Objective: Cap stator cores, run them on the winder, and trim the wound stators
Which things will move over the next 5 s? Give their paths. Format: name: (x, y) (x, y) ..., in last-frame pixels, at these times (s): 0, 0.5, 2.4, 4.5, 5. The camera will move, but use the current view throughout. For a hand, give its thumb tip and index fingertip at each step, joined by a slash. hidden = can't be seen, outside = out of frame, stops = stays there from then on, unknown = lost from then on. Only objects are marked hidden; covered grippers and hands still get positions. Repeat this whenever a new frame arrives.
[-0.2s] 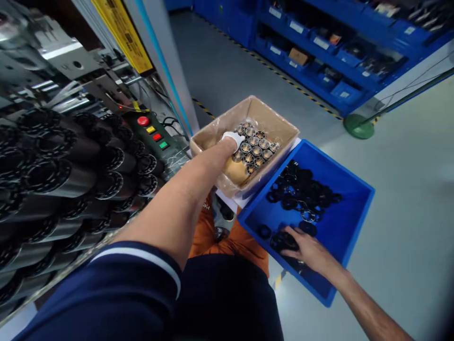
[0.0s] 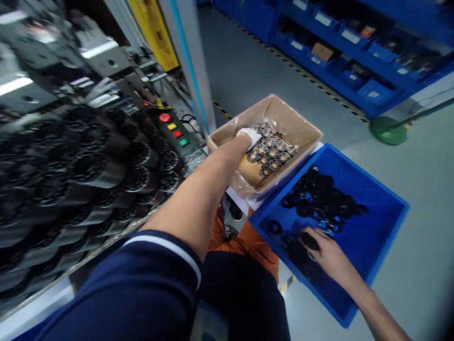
pair of steel stator cores: hidden (287, 124) hidden (215, 268) (199, 276)
handful of black plastic end caps: (309, 241) hidden (237, 301) (225, 293) (235, 314)
left hand: (263, 151)/(261, 143) (297, 138)/(300, 124) unknown

